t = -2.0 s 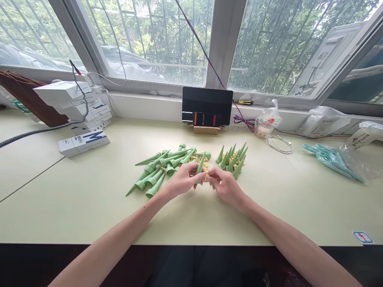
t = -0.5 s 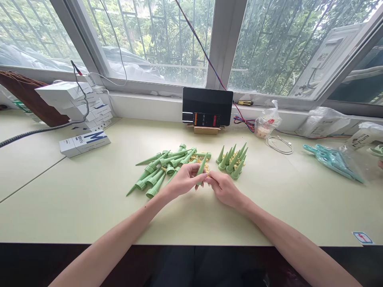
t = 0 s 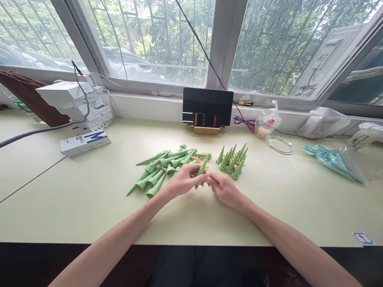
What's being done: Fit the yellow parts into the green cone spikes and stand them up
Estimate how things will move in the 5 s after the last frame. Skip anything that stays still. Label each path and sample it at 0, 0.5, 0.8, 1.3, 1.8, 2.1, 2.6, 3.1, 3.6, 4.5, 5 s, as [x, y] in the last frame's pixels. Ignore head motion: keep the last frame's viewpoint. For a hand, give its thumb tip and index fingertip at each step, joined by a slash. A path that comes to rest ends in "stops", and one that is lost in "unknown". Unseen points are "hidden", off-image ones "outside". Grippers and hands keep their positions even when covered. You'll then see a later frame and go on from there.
green cone spike: [202, 168] [202, 168] [202, 168] [203, 166] [210, 175] [227, 166] [226, 167] [226, 171] [227, 170] hidden hidden
left hand: [211, 177]/[209, 179] [211, 177]/[210, 180] [211, 177]/[210, 179] [209, 173]/[212, 172] [211, 179]/[214, 178] [204, 170]/[206, 170] [201, 170]/[207, 172] [202, 172]/[207, 174] [203, 173]/[208, 176] [197, 173]/[207, 177] [200, 174]/[208, 181]
right hand: [208, 178]/[209, 187] [208, 177]/[208, 187] [208, 178]/[208, 188] [212, 170]/[213, 177] [212, 172]/[211, 175] [229, 165]/[228, 167] [230, 163]/[229, 164] [229, 164]/[227, 160] [230, 162]/[229, 156] [211, 175]/[207, 174] [210, 178]/[207, 179]

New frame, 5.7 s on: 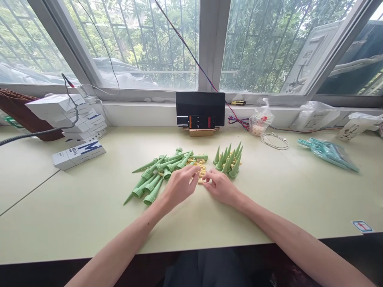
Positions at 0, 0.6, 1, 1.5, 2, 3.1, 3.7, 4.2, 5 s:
green cone spike: hidden hidden hidden [184, 176] [196, 177] [189, 180] [198, 195] [195, 193] [193, 197]
left hand: [197, 173]/[201, 172] [183, 171]/[180, 171] [183, 172]/[182, 171] [192, 163]/[191, 167] [198, 160]/[198, 167] [193, 161]/[193, 166] [205, 174]/[201, 179] [203, 173]/[200, 179] [200, 175]/[197, 179]
right hand: [206, 182]/[202, 182] [204, 182]/[204, 182] [205, 181]/[203, 180] [203, 179]/[203, 184] [196, 176]/[205, 182] [200, 178]/[199, 181] [205, 178]/[206, 185] [205, 176]/[207, 182] [207, 172]/[207, 173]

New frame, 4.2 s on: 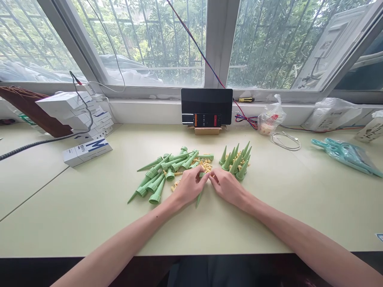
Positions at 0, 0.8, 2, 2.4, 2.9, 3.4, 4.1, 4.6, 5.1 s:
green cone spike: [200, 193] [199, 198] [199, 197] [199, 197] [198, 196] [199, 197] [200, 194] [201, 185] [202, 181]
left hand: [209, 173]/[206, 179] [206, 175]/[202, 179] [205, 171]/[205, 176] [205, 170]/[204, 178] [204, 170]/[200, 176] [204, 177]/[197, 181] [208, 175]/[202, 181] [206, 168]/[201, 172] [205, 164]/[202, 173]
right hand: [211, 176]/[212, 182] [213, 173]/[213, 173] [215, 170]/[213, 170] [211, 175]/[207, 176] [213, 171]/[210, 174] [213, 171]/[210, 173] [214, 172]/[212, 172] [216, 175]/[213, 176] [213, 176]/[210, 178]

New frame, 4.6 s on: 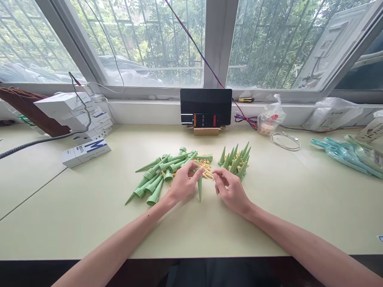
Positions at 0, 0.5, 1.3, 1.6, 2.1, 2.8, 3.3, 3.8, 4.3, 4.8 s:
left hand: [204, 168]/[200, 172] [203, 165]/[201, 173] [208, 171]/[204, 172] [208, 172]/[206, 171] [207, 172]/[207, 170] [208, 174]/[208, 172] [208, 174]/[208, 172] [206, 170]/[205, 171] [208, 175]/[208, 173] [209, 175]/[211, 170]
right hand: [214, 176]/[211, 177] [211, 177]/[209, 179] [211, 177]/[209, 179] [210, 177]/[208, 180] [211, 176]/[209, 178] [212, 176]/[210, 181] [212, 175]/[214, 185] [210, 178]/[212, 178] [210, 177]/[215, 186] [212, 175]/[217, 189]

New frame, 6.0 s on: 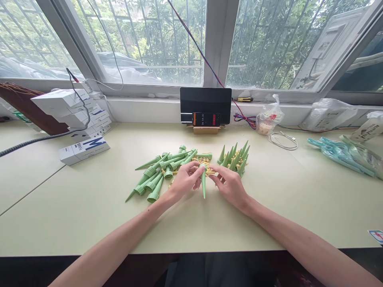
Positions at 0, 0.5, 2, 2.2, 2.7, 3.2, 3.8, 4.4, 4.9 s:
right hand: [211, 175]/[207, 169] [210, 177]/[206, 174] [209, 177]/[209, 175] [209, 177]/[209, 178] [212, 174]/[218, 188] [210, 176]/[209, 172] [210, 177]/[209, 182] [210, 176]/[213, 185] [209, 179]/[207, 176]

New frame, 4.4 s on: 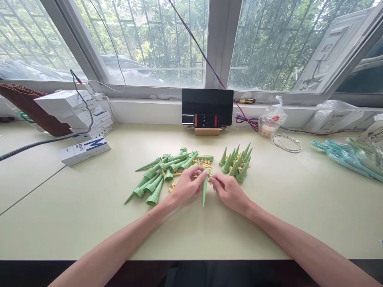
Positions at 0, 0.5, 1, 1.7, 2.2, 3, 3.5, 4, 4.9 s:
right hand: [212, 178]/[214, 188] [210, 182]/[209, 178] [210, 184]/[210, 184] [213, 176]/[220, 191] [212, 177]/[210, 173] [213, 180]/[215, 188] [213, 177]/[215, 189] [210, 179]/[210, 176] [211, 182]/[211, 182]

